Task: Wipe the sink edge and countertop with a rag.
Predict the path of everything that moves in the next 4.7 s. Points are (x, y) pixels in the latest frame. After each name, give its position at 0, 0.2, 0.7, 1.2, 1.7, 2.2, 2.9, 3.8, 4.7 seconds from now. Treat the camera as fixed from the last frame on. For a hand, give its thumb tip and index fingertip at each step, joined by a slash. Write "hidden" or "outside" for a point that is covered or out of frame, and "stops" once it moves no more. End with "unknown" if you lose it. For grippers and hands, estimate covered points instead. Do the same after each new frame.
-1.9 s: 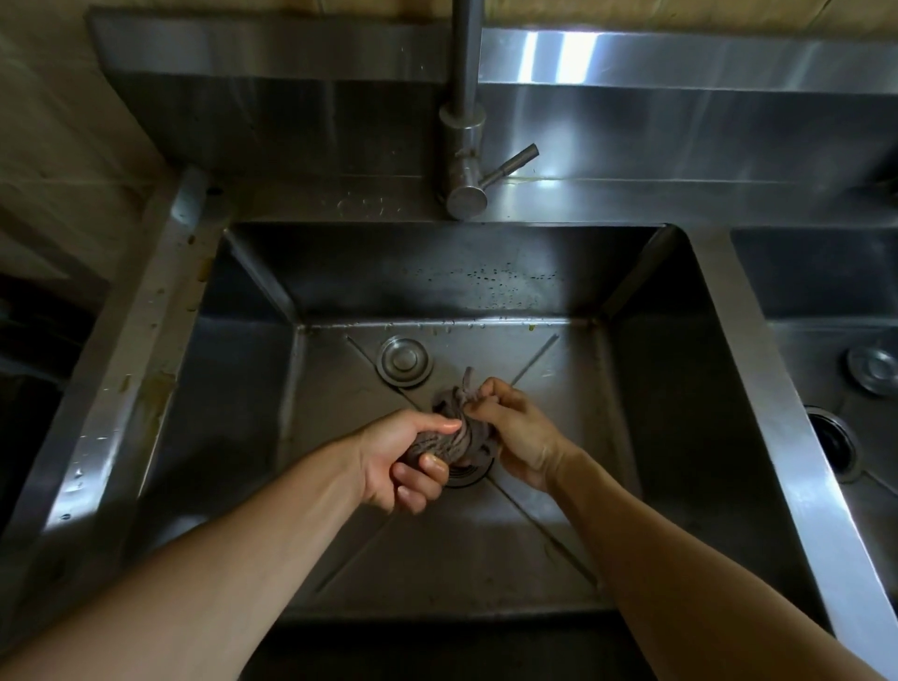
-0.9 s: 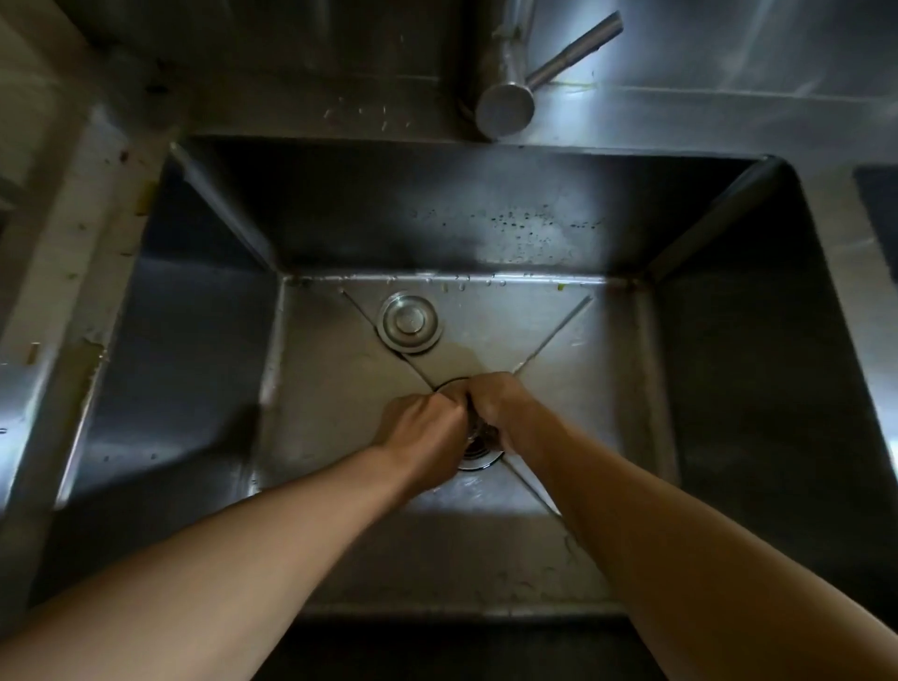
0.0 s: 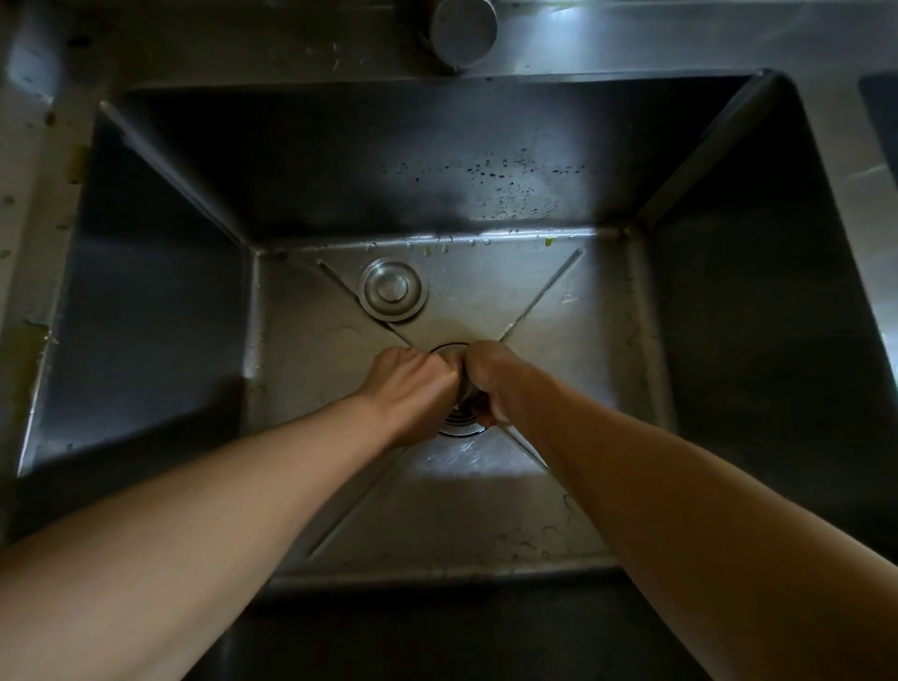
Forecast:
gray-brown rag: (467, 393) (463, 394) (459, 385) (452, 358) (435, 240) (769, 266) outside outside outside
left hand: (443, 373)/(456, 344) (442, 374)/(450, 348) (455, 397)/(433, 355) (400, 365)/(416, 384) (332, 154)/(356, 160) outside/(576, 59) (609, 160)/outside outside outside
right hand: (466, 374)/(454, 381) (458, 361)/(448, 368) (456, 341)/(443, 380) (534, 388)/(521, 312) (645, 414)/(610, 340) outside outside unknown

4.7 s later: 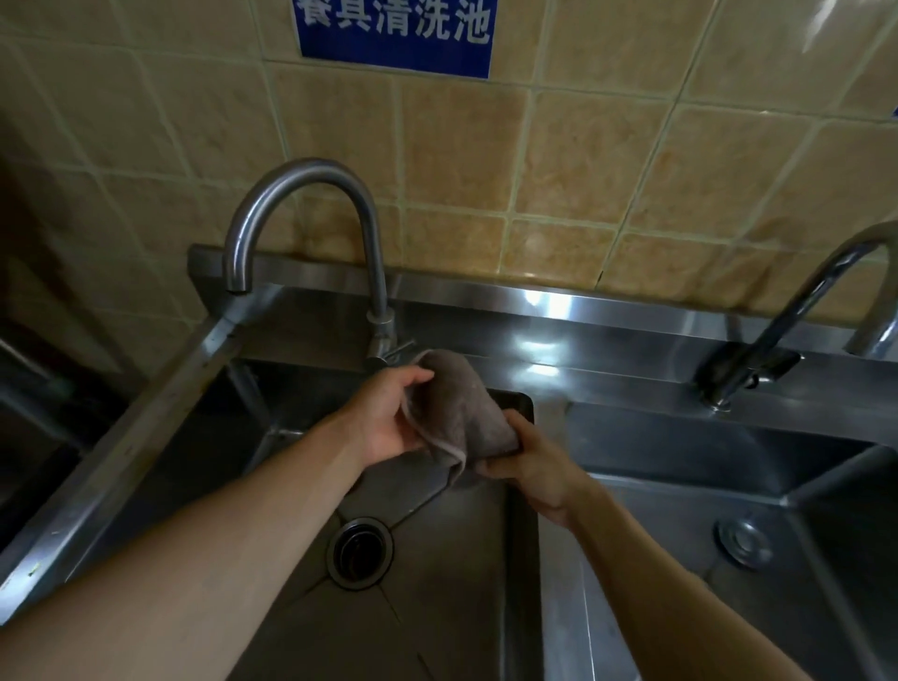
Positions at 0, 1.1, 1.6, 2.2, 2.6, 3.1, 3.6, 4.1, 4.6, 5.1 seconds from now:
gray-brown rag: (457, 414) (412, 349) (457, 370) (436, 364) (546, 385) (516, 380) (590, 368) (456, 310) (472, 299) (434, 360)
left hand: (434, 377)/(451, 376) (371, 390)/(375, 377) (384, 387)/(389, 376) (391, 395)/(397, 386) (415, 396)/(423, 362) (416, 398)/(424, 378) (422, 396)/(431, 366) (417, 406)/(430, 363) (374, 406)/(392, 383) (377, 415)/(394, 398)
right hand: (471, 476)/(473, 430) (403, 371)/(405, 350) (444, 381)/(457, 348) (402, 378)/(404, 351) (519, 370)/(523, 364) (479, 376)/(487, 357) (610, 365)/(607, 351) (447, 313)/(444, 304) (463, 319)/(463, 298) (448, 367)/(428, 349)

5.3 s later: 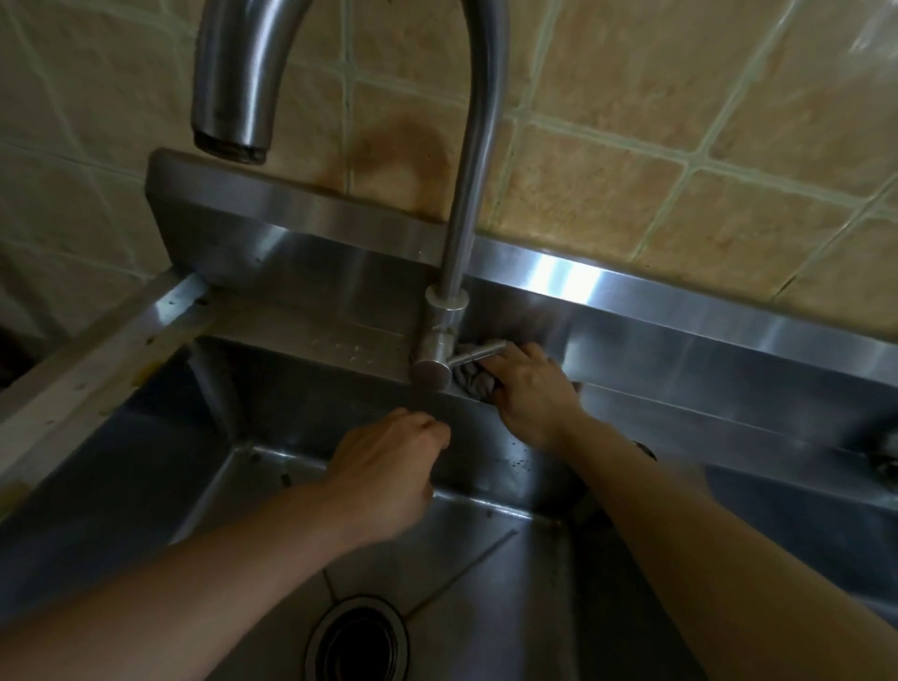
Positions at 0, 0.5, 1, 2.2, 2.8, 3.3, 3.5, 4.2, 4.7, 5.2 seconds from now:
gray-brown rag: (488, 378) (680, 420) (688, 524) outside outside hidden hidden outside outside outside
left hand: (439, 461)/(466, 422) (528, 451)/(555, 388) (549, 462)/(561, 397) outside outside outside unknown
right hand: (488, 384)/(470, 346) (691, 436)/(678, 399) (695, 553)/(666, 519) outside outside unknown

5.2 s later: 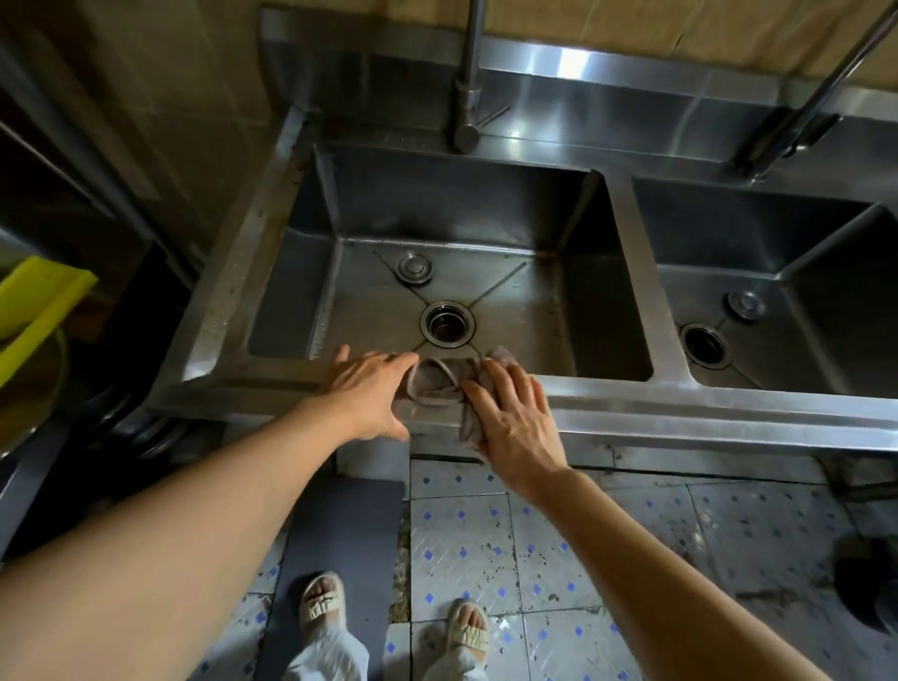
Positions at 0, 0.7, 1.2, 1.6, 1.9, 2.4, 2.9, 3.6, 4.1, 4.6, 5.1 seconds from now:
gray-brown rag: (460, 389) (317, 379) (232, 368) (249, 383) (187, 365) (227, 264) (264, 186) (258, 184) (278, 133) (297, 122) (303, 128)
left hand: (410, 434)/(414, 352) (234, 419)/(259, 336) (175, 413)/(169, 314) (125, 405)/(111, 321) (116, 377)/(114, 306) (156, 309)/(157, 245) (235, 274)/(197, 226) (235, 229)/(204, 174) (274, 169)/(242, 135) (273, 166)/(244, 120) (275, 148)/(267, 120)
right hand: (467, 448)/(467, 382) (329, 444)/(327, 366) (236, 423)/(242, 360) (251, 441)/(256, 377) (148, 381)/(201, 316) (196, 265)/(247, 227) (241, 184)/(277, 160) (236, 190)/(277, 165) (263, 122)/(297, 111) (301, 115)/(310, 114) (298, 133)/(295, 119)

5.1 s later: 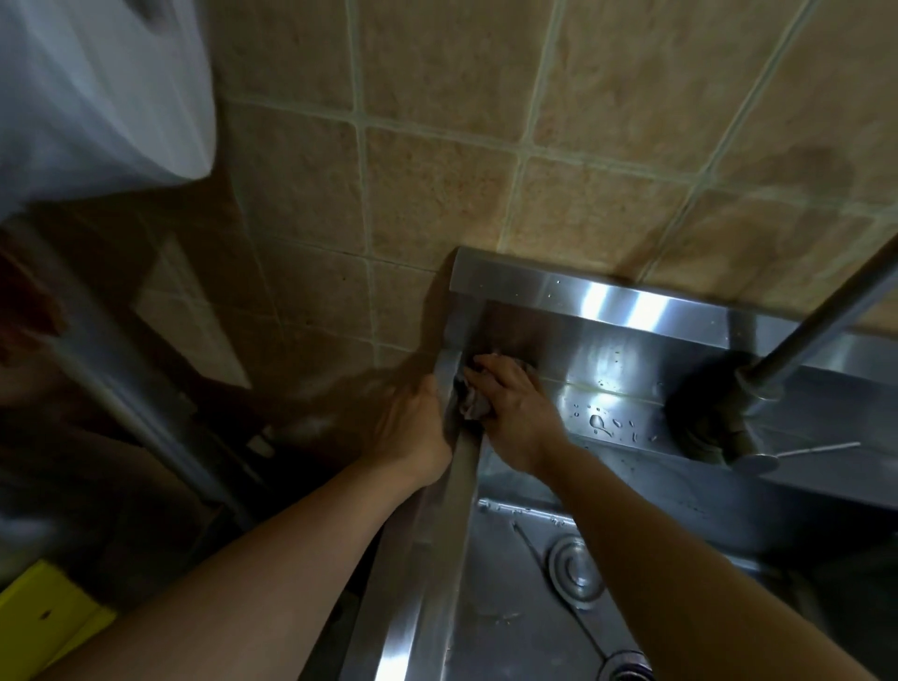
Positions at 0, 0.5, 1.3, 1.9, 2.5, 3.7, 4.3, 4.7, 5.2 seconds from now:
gray-brown rag: (480, 393) (623, 429) (641, 413) (505, 392) (546, 326) (683, 371) (553, 366) (645, 398) (491, 414)
left hand: (442, 430)/(435, 382) (437, 442)/(444, 408) (445, 432)/(458, 387) (449, 423)/(446, 364) (449, 416)/(447, 370) (458, 417)/(462, 396) (444, 413)/(443, 386) (441, 433)/(451, 392) (428, 440)/(440, 382)
right hand: (476, 409)/(466, 371) (621, 464)/(621, 423) (630, 428)/(639, 397) (505, 418)/(504, 382) (565, 339)/(560, 304) (691, 377)/(703, 366) (565, 366)/(572, 359) (677, 400)/(686, 398) (498, 437)/(502, 405)

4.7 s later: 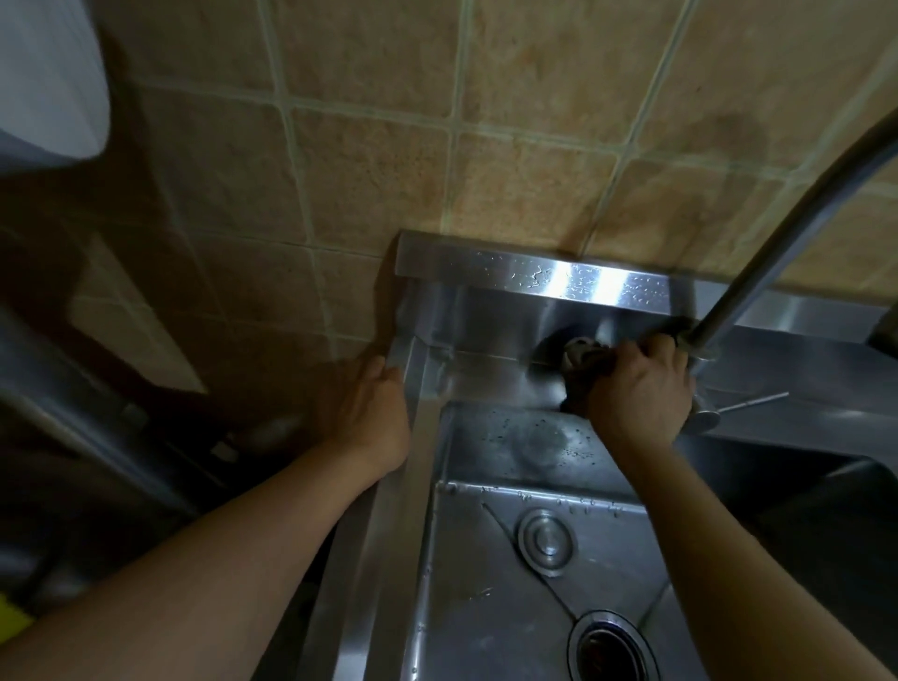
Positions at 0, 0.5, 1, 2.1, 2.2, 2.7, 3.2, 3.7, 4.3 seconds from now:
gray-brown rag: (589, 368) (444, 397) (530, 494) (581, 653) (602, 649) outside outside outside outside
left hand: (393, 420)/(401, 378) (380, 428)/(389, 369) (397, 485)/(416, 424) (388, 498)/(413, 440) (384, 501)/(407, 443) (593, 654)/(589, 605) outside outside (691, 645)/(718, 672)
right hand: (618, 367)/(627, 365) (451, 419)/(454, 387) (539, 507)/(539, 473) (585, 647)/(582, 626) (609, 650)/(608, 628) outside outside outside (733, 611)/(737, 660)

